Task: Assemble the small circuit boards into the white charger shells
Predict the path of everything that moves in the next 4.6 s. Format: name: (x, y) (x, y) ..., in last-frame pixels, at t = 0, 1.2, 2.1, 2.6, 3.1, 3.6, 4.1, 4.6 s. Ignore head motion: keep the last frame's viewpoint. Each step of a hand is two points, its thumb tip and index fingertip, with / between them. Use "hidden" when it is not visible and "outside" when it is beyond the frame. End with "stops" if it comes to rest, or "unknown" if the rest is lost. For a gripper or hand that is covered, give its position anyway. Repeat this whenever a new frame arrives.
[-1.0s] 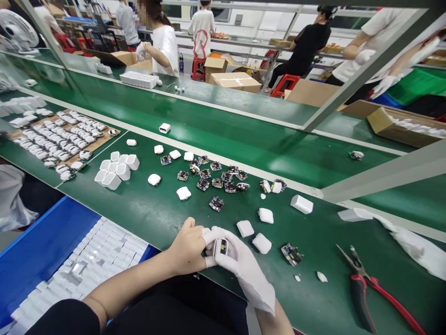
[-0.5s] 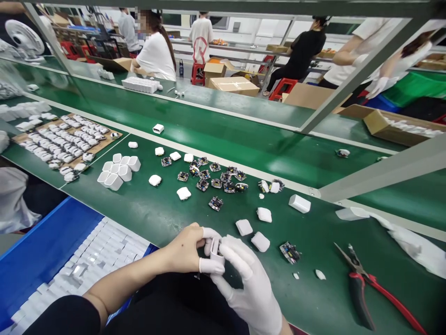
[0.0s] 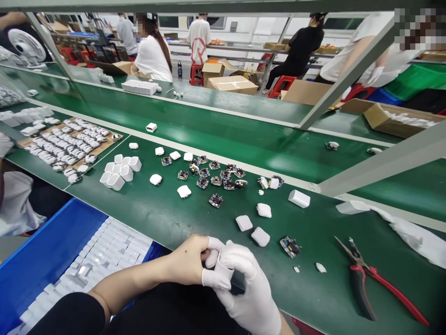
white charger shell: (223, 270) (232, 274) (241, 269) (238, 264) (258, 154) (225, 141) stops
white charger shell: (118, 159) (118, 159) (118, 159) (118, 159) (118, 159) (118, 159) (116, 158) (199, 224)
circuit board with white cap: (184, 191) (184, 191) (184, 191) (184, 191) (184, 191) (184, 191) (190, 194) (216, 225)
left hand: (230, 295)/(219, 269) (242, 309)/(225, 271) (236, 275)/(238, 241) (231, 273)/(234, 239) (172, 198)/(171, 184) (125, 174)/(116, 160) (144, 170)/(146, 173) (206, 238)/(207, 211)
right hand: (217, 275)/(223, 265) (222, 281)/(235, 264) (242, 246)/(225, 248) (239, 251)/(220, 240) (256, 154)/(257, 158) (221, 165)/(221, 158) (190, 199)/(183, 183) (214, 231)/(226, 194)

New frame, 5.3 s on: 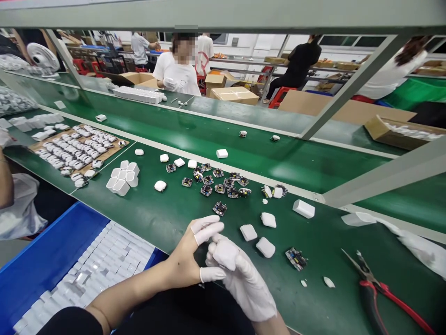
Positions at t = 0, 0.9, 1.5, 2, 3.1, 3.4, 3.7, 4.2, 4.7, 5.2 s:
white charger shell: hidden (204, 238) (202, 238) (205, 243) (209, 243) (208, 243) (209, 244) (211, 254) (213, 250) (215, 268)
circuit board with white cap: (225, 254) (213, 238) (209, 238) (214, 242) (214, 245) (214, 244) (214, 244) (217, 251) (217, 251) (221, 264)
left hand: (219, 265)/(221, 226) (203, 250)/(205, 220) (204, 249)/(204, 222) (208, 253)/(209, 227) (209, 256)/(211, 223) (209, 256)/(210, 224) (208, 256)/(211, 227) (211, 265)/(214, 242) (214, 265)/(212, 238) (216, 284)/(212, 240)
right hand: (237, 253)/(219, 245) (206, 244)/(207, 225) (205, 233)/(208, 219) (211, 244)/(205, 225) (209, 247)/(209, 229) (208, 247)/(208, 229) (208, 249)/(212, 225) (214, 250)/(212, 231) (217, 244)/(214, 228) (212, 273)/(210, 266)

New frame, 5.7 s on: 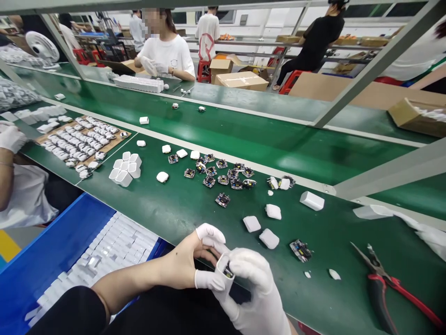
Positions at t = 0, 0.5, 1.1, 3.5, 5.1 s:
white charger shell: (224, 271) (231, 279) (236, 282) (236, 145) (201, 132)
circuit board with white cap: (229, 272) (231, 276) (235, 281) hidden hidden
white charger shell: (118, 164) (118, 164) (118, 164) (118, 164) (181, 178)
left hand: (225, 292)/(222, 244) (231, 310)/(228, 255) (231, 312)/(230, 256) (165, 183)/(161, 173) (184, 185)/(184, 176)
right hand: (220, 276)/(227, 266) (225, 282)/(229, 282) (227, 282)/(238, 272) (237, 146)/(239, 147) (216, 219)/(213, 204)

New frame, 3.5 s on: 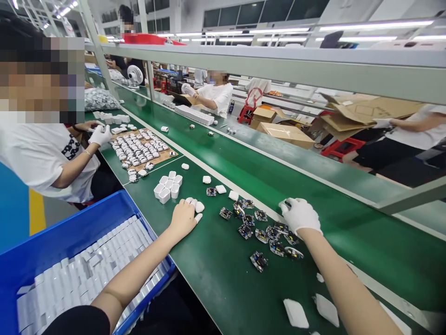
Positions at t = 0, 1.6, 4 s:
white charger shell: (285, 205) (265, 189) (265, 189)
white charger shell: (164, 181) (232, 226) (232, 277)
circuit board with white cap: (207, 180) hidden (253, 291)
left hand: (199, 214)/(198, 202) (230, 234)/(234, 225) (229, 294)/(233, 262)
right hand: (284, 205)/(285, 205) (267, 297)/(256, 269) (257, 299)/(256, 280)

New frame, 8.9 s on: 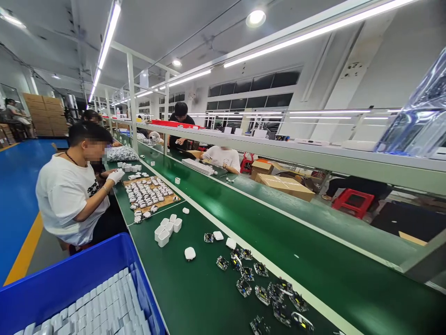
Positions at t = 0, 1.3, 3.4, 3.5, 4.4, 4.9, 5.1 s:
white charger shell: hidden outside outside outside outside outside (328, 304)

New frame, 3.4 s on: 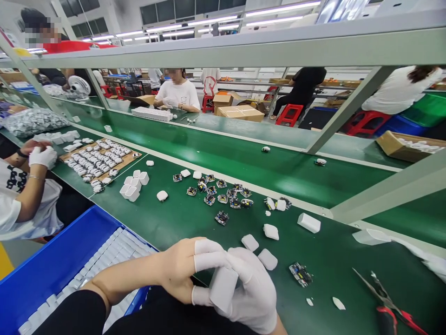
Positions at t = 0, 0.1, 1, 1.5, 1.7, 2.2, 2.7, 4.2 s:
white charger shell: (223, 288) (229, 304) (239, 284) (233, 230) (261, 183) (246, 163) stops
circuit board with white cap: (162, 195) (162, 195) (162, 195) (162, 195) (162, 195) (159, 195) (205, 229) (205, 229)
white charger shell: (144, 178) (144, 178) (144, 178) (144, 178) (144, 178) (144, 178) (144, 178) (218, 252)
left hand: (220, 305)/(239, 263) (215, 313)/(238, 278) (203, 299)/(214, 287) (222, 257)/(226, 228) (190, 213)/(188, 198) (165, 203)/(168, 193) (201, 237)/(212, 220) (214, 268)/(220, 233)
right hand: (217, 277)/(216, 258) (214, 286)/(217, 263) (218, 276)/(211, 259) (234, 247)/(228, 235) (261, 193)/(264, 191) (267, 189)/(270, 186) (266, 218)/(264, 212) unknown

